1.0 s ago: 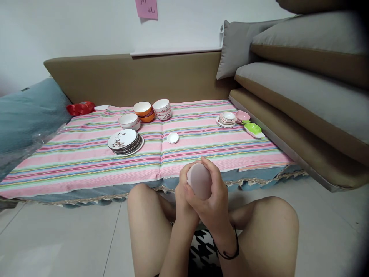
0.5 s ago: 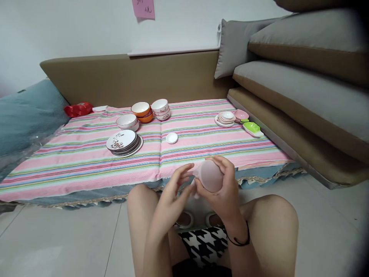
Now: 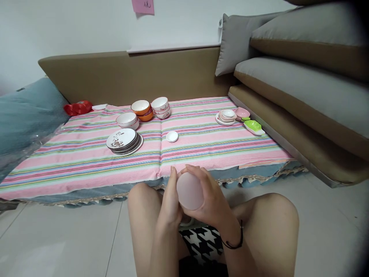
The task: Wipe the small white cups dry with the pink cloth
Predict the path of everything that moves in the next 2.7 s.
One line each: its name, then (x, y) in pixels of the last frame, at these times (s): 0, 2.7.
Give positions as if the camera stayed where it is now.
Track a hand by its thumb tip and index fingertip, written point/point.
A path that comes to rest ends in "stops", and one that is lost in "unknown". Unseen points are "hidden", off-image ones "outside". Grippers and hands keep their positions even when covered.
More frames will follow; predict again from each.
right hand: (184, 200)/(185, 167) (180, 225)/(197, 157)

